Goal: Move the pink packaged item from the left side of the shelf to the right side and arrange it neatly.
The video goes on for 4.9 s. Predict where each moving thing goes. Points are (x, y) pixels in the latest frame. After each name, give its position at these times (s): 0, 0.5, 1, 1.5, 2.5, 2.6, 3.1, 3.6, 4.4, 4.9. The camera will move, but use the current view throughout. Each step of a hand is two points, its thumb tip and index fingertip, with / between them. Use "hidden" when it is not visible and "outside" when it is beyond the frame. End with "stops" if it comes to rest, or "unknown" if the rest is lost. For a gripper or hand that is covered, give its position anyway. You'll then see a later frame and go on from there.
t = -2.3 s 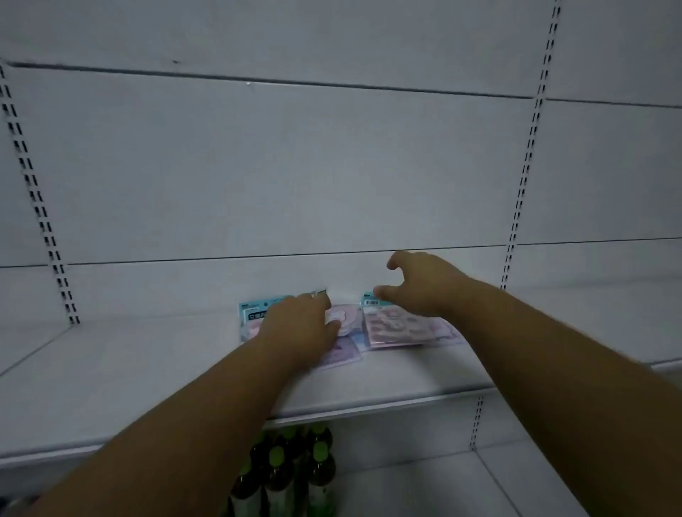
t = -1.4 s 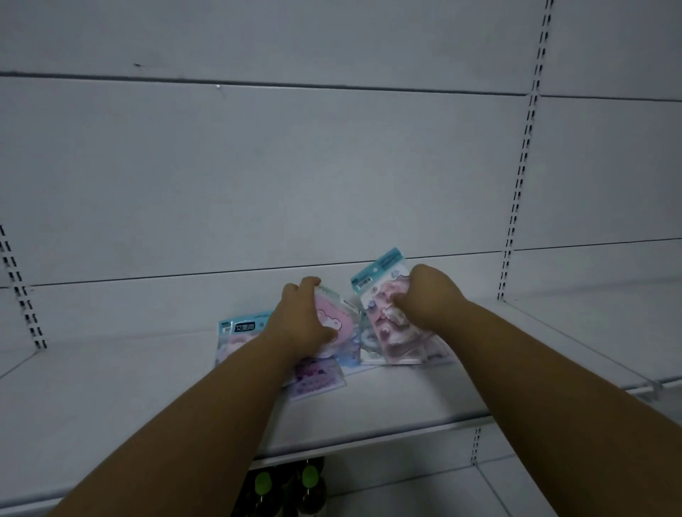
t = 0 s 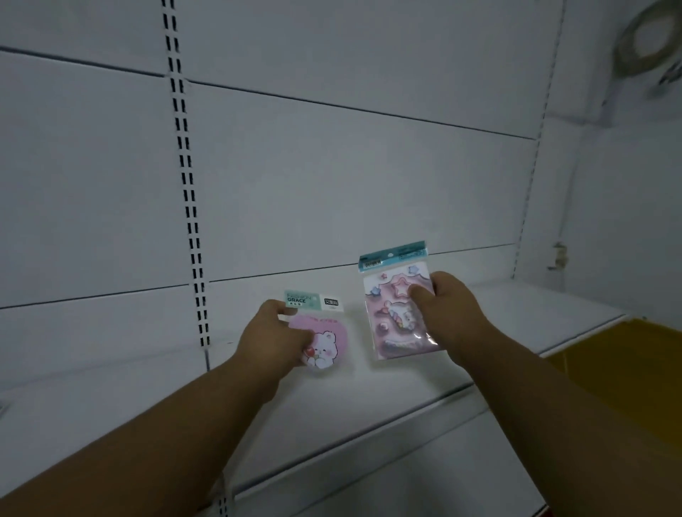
round pink bear packet: (317, 335) (327, 341) (323, 348) (340, 345) hidden hidden hidden hidden hidden (330, 355)
pink packet with teal header: (400, 303) (407, 304) (407, 319) (421, 329) hidden hidden hidden hidden (421, 328) (421, 328)
pink unicorn packet with teal header: outside outside outside outside outside outside outside outside outside (225, 316)
round pink bear packet: hidden hidden hidden hidden outside outside outside outside (81, 313) (324, 289)
left hand: (307, 335)/(297, 312) (312, 341)/(289, 325) (310, 342)/(297, 335) (335, 331)/(321, 328) outside outside outside outside outside (218, 316)/(219, 314)
right hand: (413, 283)/(410, 292) (415, 294)/(414, 299) (416, 302)/(417, 300) (409, 306)/(416, 298) outside outside outside outside (102, 313)/(98, 302) (338, 287)/(338, 282)

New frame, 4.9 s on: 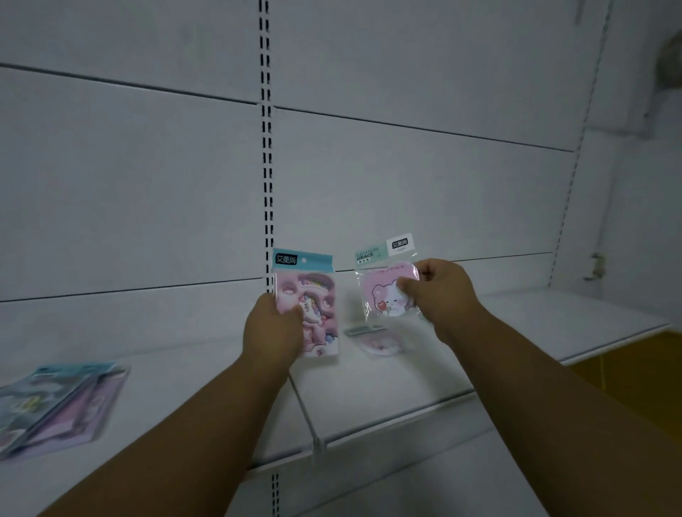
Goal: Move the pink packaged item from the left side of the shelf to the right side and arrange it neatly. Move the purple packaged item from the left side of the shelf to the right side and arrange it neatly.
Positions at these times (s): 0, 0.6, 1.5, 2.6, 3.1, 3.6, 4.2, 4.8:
pink unicorn packet with teal header: (306, 303) (323, 299) (412, 281) (460, 325) stops
round pink bear packet: (388, 284) (375, 334) (374, 341) stops
left hand: (300, 303)/(298, 302) (316, 303)/(314, 301) (409, 283)/(403, 284) (472, 319)/(450, 315) (392, 345)/(367, 336) (26, 469)/outside outside outside
right hand: (401, 282)/(401, 278) (382, 327)/(398, 321) (425, 257)/(429, 265) (461, 310)/(474, 305) (385, 295)/(378, 276) (1, 345)/(34, 315) outside outside

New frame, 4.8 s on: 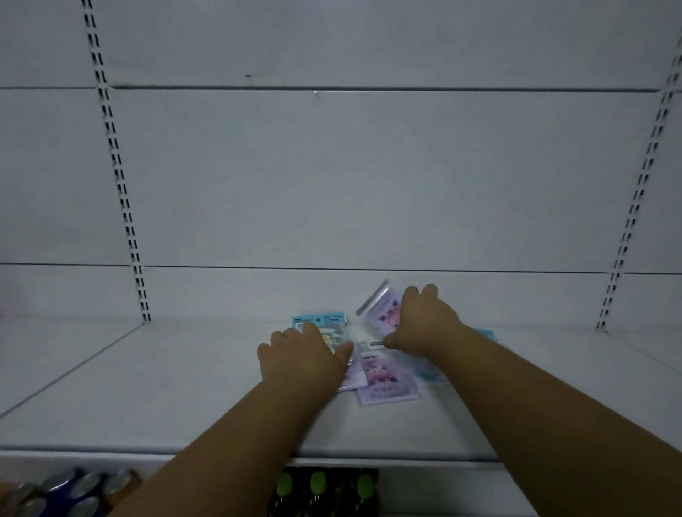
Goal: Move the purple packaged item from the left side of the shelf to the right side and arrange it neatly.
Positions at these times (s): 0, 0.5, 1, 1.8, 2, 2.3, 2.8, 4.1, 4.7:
blue-grey princess packet with teal header: (323, 332) (343, 310) (549, 288) outside outside outside outside outside outside
purple packet with pink character: (385, 310) (410, 254) (650, 248) outside outside outside outside hidden hidden
left hand: (348, 342)/(305, 331) (340, 321)/(312, 285) (539, 306)/(530, 289) outside outside outside outside outside (680, 415)/(633, 400)
right hand: (379, 338)/(406, 304) (429, 255)/(431, 250) outside outside outside outside outside outside outside/(664, 263)

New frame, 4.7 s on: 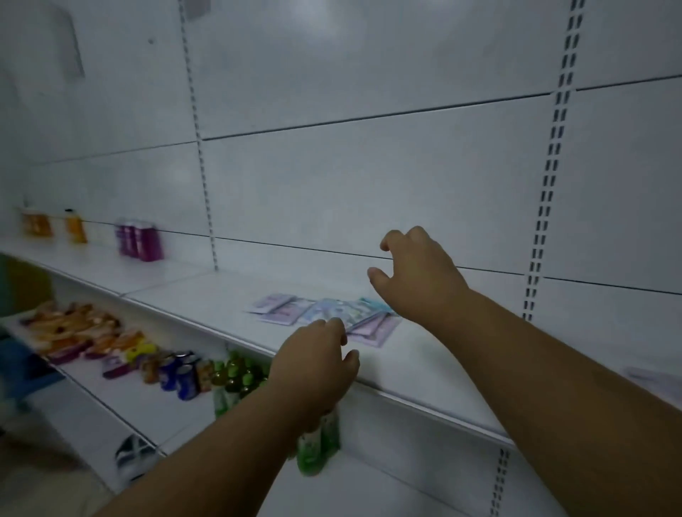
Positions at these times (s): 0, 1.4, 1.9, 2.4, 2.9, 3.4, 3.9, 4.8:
purple packet with pink character, no header showing: (271, 304) (245, 274) (239, 282) (298, 282) outside outside outside outside
purple character packet with green header: (289, 311) (286, 311) (272, 302) (315, 239) outside hidden outside outside
left hand: (363, 344)/(349, 332) (231, 272)/(226, 263) (219, 281)/(220, 258) (276, 281)/(278, 259) outside outside outside outside
right hand: (369, 264)/(382, 243) (272, 306)/(290, 304) (266, 295)/(267, 294) (307, 226)/(312, 235) outside unknown

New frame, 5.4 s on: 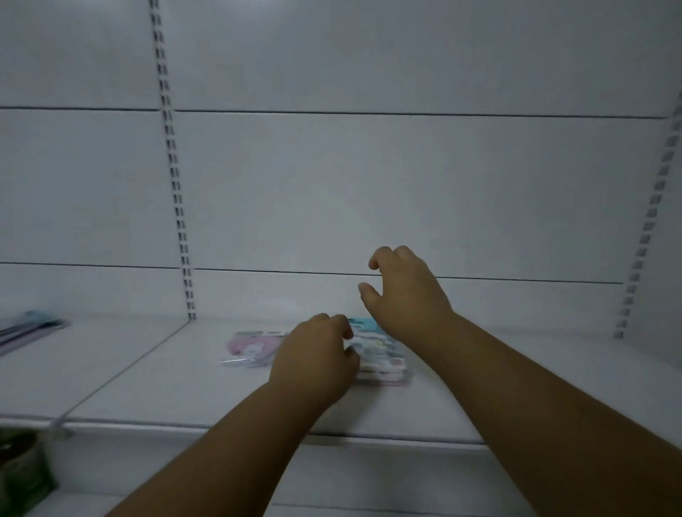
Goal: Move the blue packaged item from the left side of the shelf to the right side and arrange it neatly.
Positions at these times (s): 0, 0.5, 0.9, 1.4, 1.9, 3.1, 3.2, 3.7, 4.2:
blue-grey princess packet with teal header: (23, 325) (23, 325) (23, 325) (12, 328) outside (120, 302) (170, 313) (354, 316) (371, 326)
pink cartoon girl packet: outside outside outside outside outside (136, 295) (191, 296) (407, 280) (426, 268)
left hand: (356, 340)/(353, 326) outside outside outside outside (40, 319)/(31, 310) (91, 331)/(84, 320) (313, 329)/(311, 316) (359, 329)/(345, 331)
right hand: (362, 278)/(370, 261) outside outside outside outside (84, 290)/(97, 292) (142, 289)/(154, 294) (400, 271)/(396, 276) (433, 261)/(435, 271)

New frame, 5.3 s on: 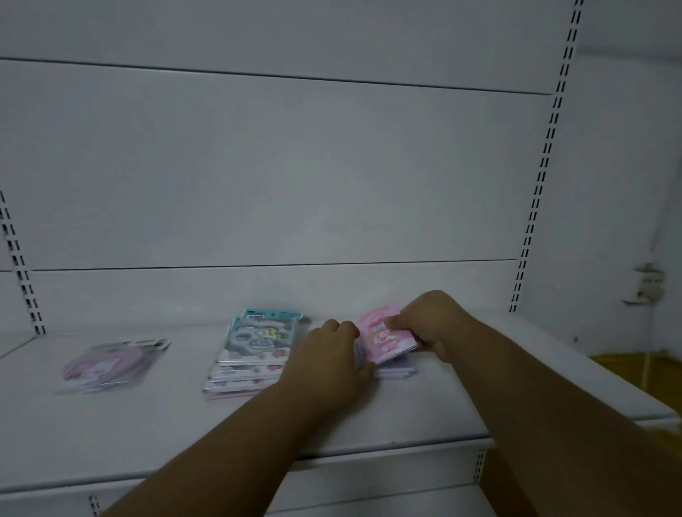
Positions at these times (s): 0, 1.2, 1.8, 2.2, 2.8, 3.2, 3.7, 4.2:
blue cartoon girl packet: outside outside outside outside outside outside outside (194, 338)
lilac guitar cat packet: outside outside outside outside outside outside outside (222, 303)
left hand: (379, 358)/(361, 330) outside outside outside outside outside outside (159, 363)/(152, 360)
right hand: (382, 326)/(398, 326) outside outside outside outside outside outside (206, 312)/(196, 313)

